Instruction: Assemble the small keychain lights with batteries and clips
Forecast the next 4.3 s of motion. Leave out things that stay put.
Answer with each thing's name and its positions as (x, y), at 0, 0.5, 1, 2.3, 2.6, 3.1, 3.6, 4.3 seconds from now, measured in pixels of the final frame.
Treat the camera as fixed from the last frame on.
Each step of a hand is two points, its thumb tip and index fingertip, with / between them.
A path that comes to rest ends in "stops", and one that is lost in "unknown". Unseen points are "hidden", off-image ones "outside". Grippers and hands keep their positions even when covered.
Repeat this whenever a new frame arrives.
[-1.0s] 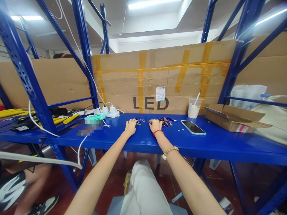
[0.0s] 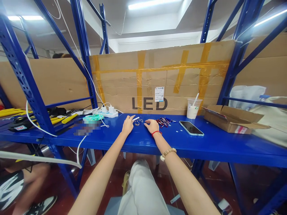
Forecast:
left hand: (133, 120)/(135, 116) (136, 122)/(139, 121) (136, 123)/(137, 124) (135, 122)/(138, 122) (138, 124)/(138, 124) stops
right hand: (145, 123)/(144, 122) (141, 120)/(142, 121) (139, 120)/(139, 118) (138, 126)/(138, 127) (138, 126)/(139, 127) (139, 124)/(139, 124) (139, 120)/(137, 120) (137, 122)/(137, 123)

